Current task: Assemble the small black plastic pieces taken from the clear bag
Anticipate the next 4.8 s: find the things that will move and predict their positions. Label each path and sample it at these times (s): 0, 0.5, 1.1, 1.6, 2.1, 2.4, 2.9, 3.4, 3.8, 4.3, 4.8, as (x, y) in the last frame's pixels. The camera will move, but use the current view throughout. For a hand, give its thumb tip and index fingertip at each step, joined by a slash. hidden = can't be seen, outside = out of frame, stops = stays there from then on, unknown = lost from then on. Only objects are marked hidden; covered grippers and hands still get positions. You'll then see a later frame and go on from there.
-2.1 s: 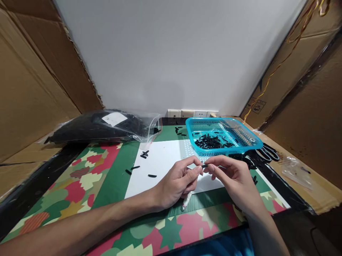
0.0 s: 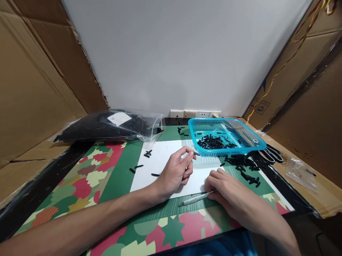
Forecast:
slim silver craft knife: (199, 198) (255, 167) (250, 180) (247, 200) (239, 213) (228, 217) (247, 203) (254, 207) (259, 213) (261, 212) (235, 217)
small black plastic piece: (196, 154) (204, 163) (203, 161) (203, 161) (206, 169) (203, 168) (206, 166) (205, 165) (208, 172) (209, 172) (205, 169)
left hand: (197, 152)/(194, 159) (202, 161)/(201, 168) (200, 159)/(200, 167) (201, 161)/(200, 168) (203, 171)/(206, 174) (204, 169)/(205, 177) (204, 167)/(202, 176) (202, 166)/(201, 174) (203, 173)/(206, 180) (205, 173)/(205, 180) (206, 169)/(205, 178)
right hand: (212, 192)/(212, 200) (238, 164)/(242, 166) (226, 175)/(231, 173) (222, 181)/(219, 183) (217, 183)/(217, 193) (211, 184)/(211, 197) (225, 166)/(224, 173) (223, 173)/(222, 177) (218, 184)/(219, 187) (218, 183)/(219, 187) (212, 178)/(209, 187)

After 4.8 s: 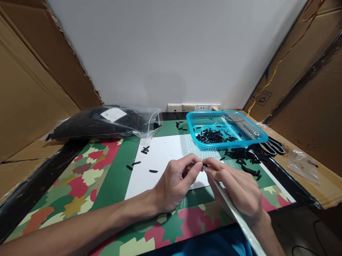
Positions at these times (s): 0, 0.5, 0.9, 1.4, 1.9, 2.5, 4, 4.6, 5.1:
slim silver craft knife: (235, 213) (255, 204) (261, 199) (238, 200) (202, 177) hidden (201, 176) stops
small black plastic piece: (204, 164) (205, 161) (204, 161) (198, 156) (203, 159) (207, 167) (203, 162) stops
left hand: (204, 165)/(204, 174) (200, 163)/(201, 170) (200, 162)/(201, 168) (194, 158)/(197, 162) (201, 159)/(200, 167) (205, 168)/(208, 175) (200, 156)/(198, 171) (201, 159)/(201, 169) (199, 157)/(200, 170)
right hand: (211, 174)/(208, 183) (220, 167)/(217, 171) (221, 168)/(221, 171) (214, 169)/(211, 171) (223, 163)/(215, 164) (214, 171)/(211, 173) (210, 162)/(206, 165) (211, 161)/(206, 162) (210, 163)/(204, 165)

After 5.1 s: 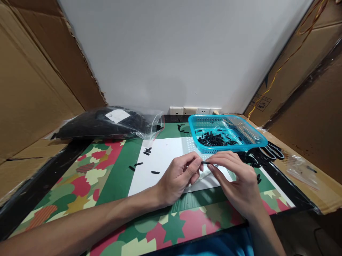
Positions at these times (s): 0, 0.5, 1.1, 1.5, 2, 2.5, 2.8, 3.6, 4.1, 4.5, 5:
left hand: (201, 158)/(202, 172) (201, 156)/(202, 171) (199, 156)/(201, 171) (201, 156)/(202, 171) (201, 157)/(202, 170) (194, 148)/(198, 153) (191, 144)/(195, 147) (201, 155)/(202, 168) (205, 164)/(203, 170) stops
right hand: (212, 165)/(207, 166) (212, 165)/(207, 167) (212, 165)/(208, 167) (211, 164)/(207, 168) (211, 165)/(207, 167) (232, 146)/(233, 138) (207, 165)/(203, 163) (210, 164)/(207, 169) (214, 164)/(211, 167) (214, 166)/(211, 167) (215, 167)/(212, 167)

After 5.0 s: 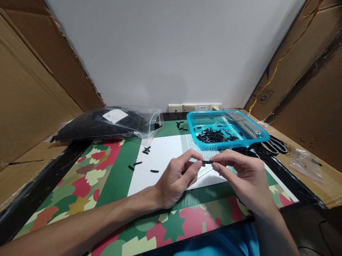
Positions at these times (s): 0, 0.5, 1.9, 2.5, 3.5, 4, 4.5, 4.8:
small black plastic piece: hidden hidden hidden hidden hidden (209, 158) (201, 160) (201, 160)
left hand: (202, 163)/(203, 167) (201, 164)/(202, 170) (201, 162)/(200, 173) (200, 161)/(200, 172) (179, 140)/(195, 145) (196, 151)/(201, 164) (197, 159)/(200, 168) (197, 158)/(200, 170)
right hand: (213, 165)/(210, 165) (213, 163)/(210, 167) (212, 164)/(210, 170) (212, 166)/(210, 171) (181, 175)/(175, 177) (213, 156)/(212, 159) (207, 162)/(203, 164) (208, 160)/(205, 165)

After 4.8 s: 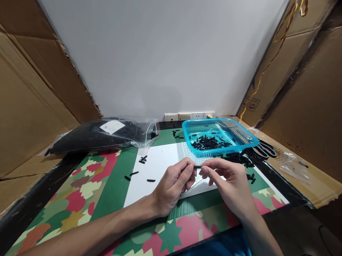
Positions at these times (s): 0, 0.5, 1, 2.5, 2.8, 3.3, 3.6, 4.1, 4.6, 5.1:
left hand: (192, 166)/(196, 177) (195, 167)/(198, 177) (195, 167)/(198, 175) (194, 165)/(196, 173) (197, 168)/(197, 174) (198, 170)/(196, 173) (197, 169)/(195, 172) (182, 152)/(197, 165) (178, 152)/(196, 166) (187, 156)/(196, 171)
right hand: (203, 167)/(201, 172) (204, 167)/(201, 169) (204, 169)/(203, 170) (202, 170)/(200, 171) (201, 171)/(198, 174) (202, 172)/(199, 179) (201, 171)/(199, 181) (219, 151)/(217, 145) (189, 186)/(183, 196) (193, 187)/(191, 193)

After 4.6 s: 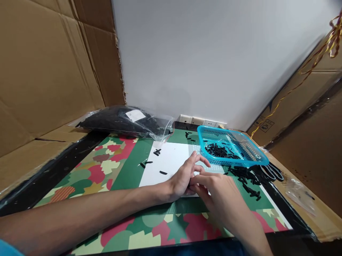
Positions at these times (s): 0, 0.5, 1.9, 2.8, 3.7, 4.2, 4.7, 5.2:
small black plastic piece: hidden (196, 181) (215, 171) (214, 170) (216, 170) stops
left hand: (197, 149)/(209, 167) (205, 155)/(209, 171) (215, 166)/(211, 180) (213, 164)/(209, 179) (216, 168)/(210, 179) (217, 171)/(209, 183) (219, 173)/(210, 184) (216, 168)/(207, 181)
right hand: (198, 184)/(192, 191) (203, 185)/(201, 190) (219, 173)/(215, 177) (220, 173)/(215, 179) (221, 173)/(216, 175) (221, 173)/(218, 180) (221, 175)/(216, 182) (223, 174)/(218, 180)

